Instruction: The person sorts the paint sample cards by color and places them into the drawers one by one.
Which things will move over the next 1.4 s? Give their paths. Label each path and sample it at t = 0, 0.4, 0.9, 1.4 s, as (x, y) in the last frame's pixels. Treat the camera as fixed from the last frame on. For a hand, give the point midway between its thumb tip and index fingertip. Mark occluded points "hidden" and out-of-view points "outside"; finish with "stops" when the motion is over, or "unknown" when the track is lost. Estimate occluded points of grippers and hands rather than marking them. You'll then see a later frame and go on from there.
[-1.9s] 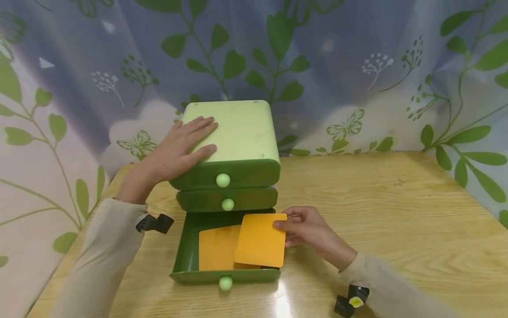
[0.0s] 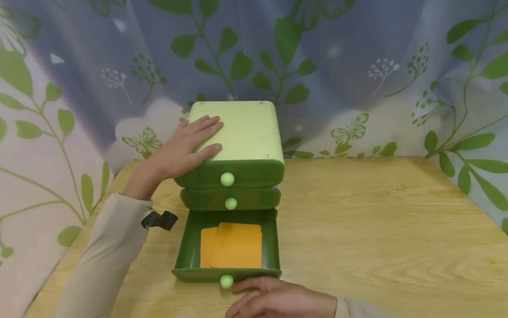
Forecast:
dark green drawer with round knob: (229, 253) (229, 253) (230, 250) (232, 233)
right hand: (238, 293) (236, 292) (237, 286) (239, 259)

